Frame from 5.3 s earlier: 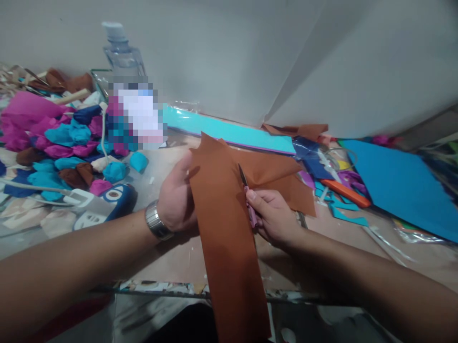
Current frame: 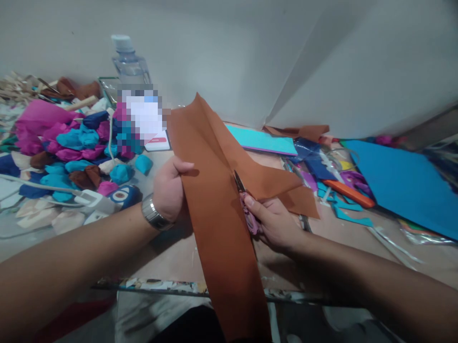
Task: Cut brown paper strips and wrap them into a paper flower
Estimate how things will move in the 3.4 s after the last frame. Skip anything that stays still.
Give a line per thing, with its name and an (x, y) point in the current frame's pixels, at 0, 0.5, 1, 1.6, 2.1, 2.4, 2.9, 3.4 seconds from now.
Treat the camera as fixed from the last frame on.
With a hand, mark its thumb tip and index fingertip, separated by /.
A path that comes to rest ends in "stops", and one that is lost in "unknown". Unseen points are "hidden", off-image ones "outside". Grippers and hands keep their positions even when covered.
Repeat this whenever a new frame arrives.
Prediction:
small pink-handled scissors: (244, 198) (245, 198) (242, 199) (243, 198) (245, 196) (244, 201) (245, 210) (241, 211)
wide brown paper strip: hidden hidden (218, 222) (218, 223) (219, 224) (222, 227) (228, 244) (228, 248)
narrow brown paper strip: hidden hidden (268, 187) (271, 188) (271, 188) (284, 188) (293, 197) (291, 198)
right hand: (243, 197)/(248, 219) (244, 197)/(250, 220) (243, 199)/(244, 213) (243, 196)/(245, 210) (245, 196)/(236, 204) (246, 200)/(239, 209) (250, 211)/(238, 218) (246, 216)/(238, 221)

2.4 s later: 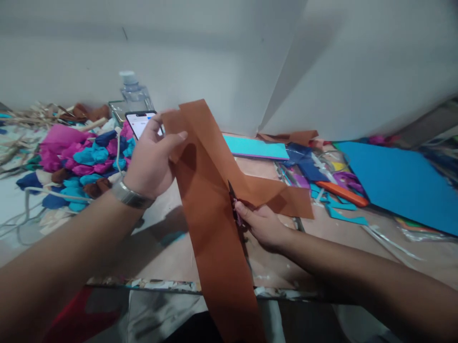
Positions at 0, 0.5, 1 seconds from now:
small pink-handled scissors: (235, 204) (236, 212) (232, 213)
wide brown paper strip: (212, 227) (217, 241) (215, 243)
narrow brown paper strip: (263, 191) (272, 198) (267, 199)
left hand: (192, 131)/(178, 112) (184, 124)/(211, 86) (196, 137)/(203, 133)
right hand: (235, 203)/(232, 212) (238, 213)/(231, 220) (234, 217)/(231, 223)

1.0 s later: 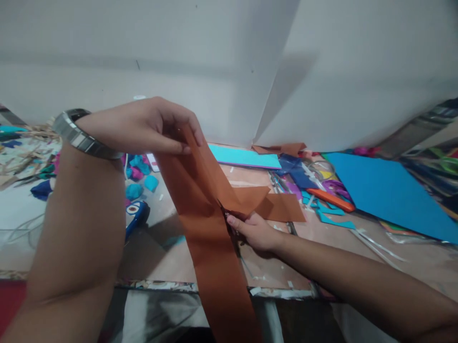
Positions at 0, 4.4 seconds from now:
small pink-handled scissors: (225, 215) (233, 207)
right hand: (226, 217)/(225, 226) (232, 209)/(229, 221)

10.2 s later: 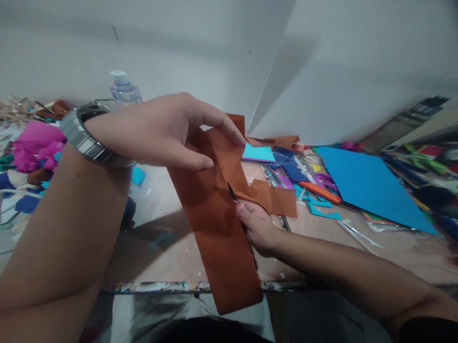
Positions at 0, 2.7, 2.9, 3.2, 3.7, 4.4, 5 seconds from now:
wide brown paper strip: (215, 229) (218, 231) (221, 236) (221, 236) (220, 233) (220, 234) hidden
left hand: (218, 165)/(240, 145) (224, 175)/(256, 160) (225, 181)/(258, 165) (225, 184)/(261, 165) (224, 177)/(253, 160) (223, 177)/(250, 159) unknown
right hand: (236, 203)/(219, 206) (238, 201)/(220, 197) stops

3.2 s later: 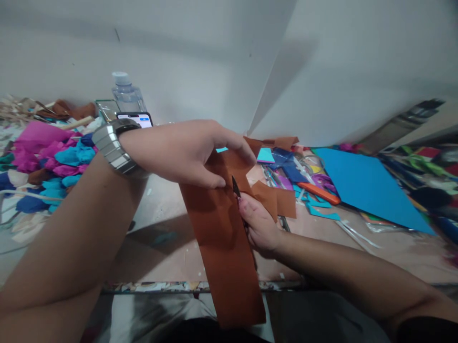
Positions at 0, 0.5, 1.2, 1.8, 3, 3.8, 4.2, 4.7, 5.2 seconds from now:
wide brown paper strip: (222, 236) (221, 233) (220, 234) hidden (224, 250) (223, 252) (223, 251) (224, 257) (224, 258)
left hand: (226, 185)/(261, 166) (225, 178)/(253, 161) (224, 178)/(251, 160) unknown
right hand: (239, 199)/(221, 197) (239, 199)/(222, 196) (238, 198)/(219, 195) (237, 199)/(222, 195) (239, 195)/(222, 192) (241, 197)/(223, 190) (238, 196)/(220, 187) (242, 193)/(224, 190) (241, 192)/(223, 185)

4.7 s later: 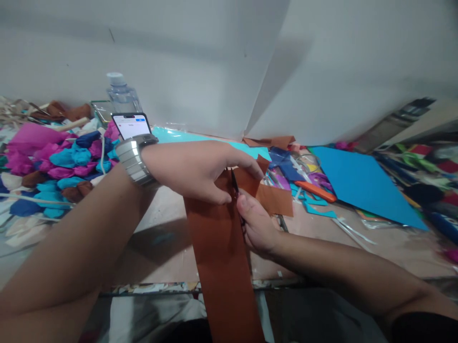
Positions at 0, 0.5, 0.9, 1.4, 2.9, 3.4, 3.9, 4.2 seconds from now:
small pink-handled scissors: (236, 190) (237, 189) (237, 188) (237, 188) (212, 69) (196, 156) (220, 171) (225, 170)
wide brown paper strip: (222, 257) (223, 257) (222, 258) (222, 258) (127, 188) (120, 185) (110, 186) (110, 186)
narrow brown paper strip: (266, 197) (267, 198) (267, 198) (267, 198) (186, 55) (227, 150) stops
left hand: (229, 193)/(263, 184) (229, 193)/(265, 184) (228, 192)/(264, 186) (230, 192)/(266, 186) (57, 155)/(56, 140) (14, 161)/(29, 167) outside (195, 216)/(200, 204)
right hand: (238, 193)/(221, 190) (238, 192)/(220, 185) (238, 191)/(220, 185) (237, 191)/(220, 184) (224, 75)/(222, 67) (195, 161)/(198, 153) (223, 172)/(223, 169) (228, 173)/(228, 172)

